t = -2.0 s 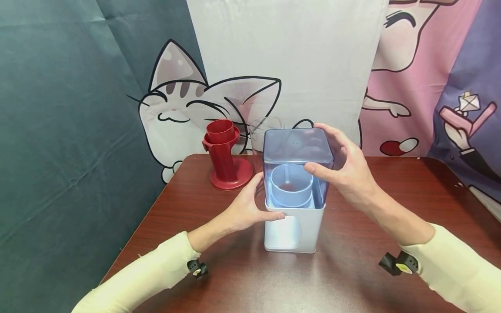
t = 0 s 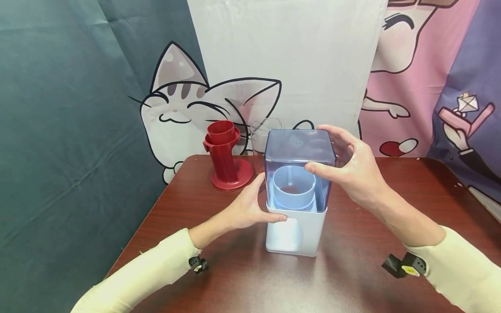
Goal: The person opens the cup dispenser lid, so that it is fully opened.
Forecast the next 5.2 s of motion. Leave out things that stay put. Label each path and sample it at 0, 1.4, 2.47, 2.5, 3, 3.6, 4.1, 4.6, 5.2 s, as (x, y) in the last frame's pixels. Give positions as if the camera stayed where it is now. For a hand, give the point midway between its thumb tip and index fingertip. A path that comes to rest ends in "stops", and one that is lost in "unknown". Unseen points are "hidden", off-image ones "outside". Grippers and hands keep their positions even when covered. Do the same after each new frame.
translucent blue square lid: (300, 166) (308, 153) (343, 142) (345, 142) (360, 142) (372, 151) (377, 161) (371, 172) (369, 177)
white cup dispenser base: (295, 217) (295, 214) (296, 213) (296, 213) (297, 213) (297, 208) (296, 197) (299, 187) (307, 176)
left hand: (282, 195) (284, 194) (283, 193) (283, 193) (283, 192) (285, 188) (284, 177) (288, 168) (296, 158)
right hand: (311, 147) (324, 131) (364, 117) (366, 117) (386, 118) (399, 129) (401, 141) (391, 153) (388, 161)

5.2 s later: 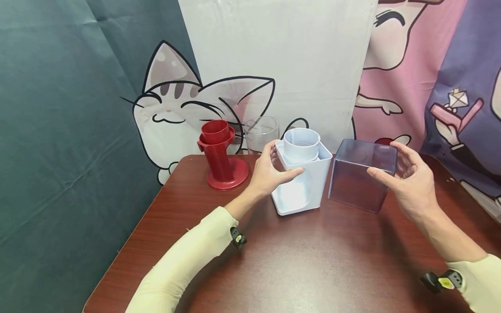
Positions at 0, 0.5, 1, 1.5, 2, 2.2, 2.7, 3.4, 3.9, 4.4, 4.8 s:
white cup dispenser base: (301, 174) (307, 169) (311, 165) (311, 161) (312, 158) (312, 157) stops
left hand: (291, 156) (298, 151) (302, 149) (304, 144) (304, 142) (302, 140) (302, 139) (288, 161) (240, 154) (205, 142) (208, 140)
right hand: (381, 158) (384, 162) (383, 163) (385, 163) (384, 160) (386, 158) (385, 157) (369, 153) (348, 148) (338, 137) (333, 135)

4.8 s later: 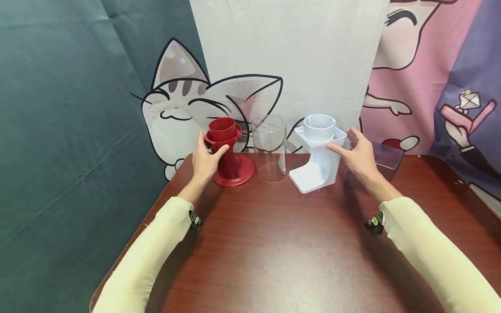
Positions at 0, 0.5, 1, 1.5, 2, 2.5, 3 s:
translucent blue square lid: (377, 167) (377, 167) (377, 167) (377, 167) (373, 168) (371, 165) (368, 160)
left hand: (215, 137) (216, 137) (213, 140) (245, 145) (259, 149) stops
right hand: (341, 135) (335, 133) (350, 134) (386, 147) (383, 161) (389, 156) (392, 156)

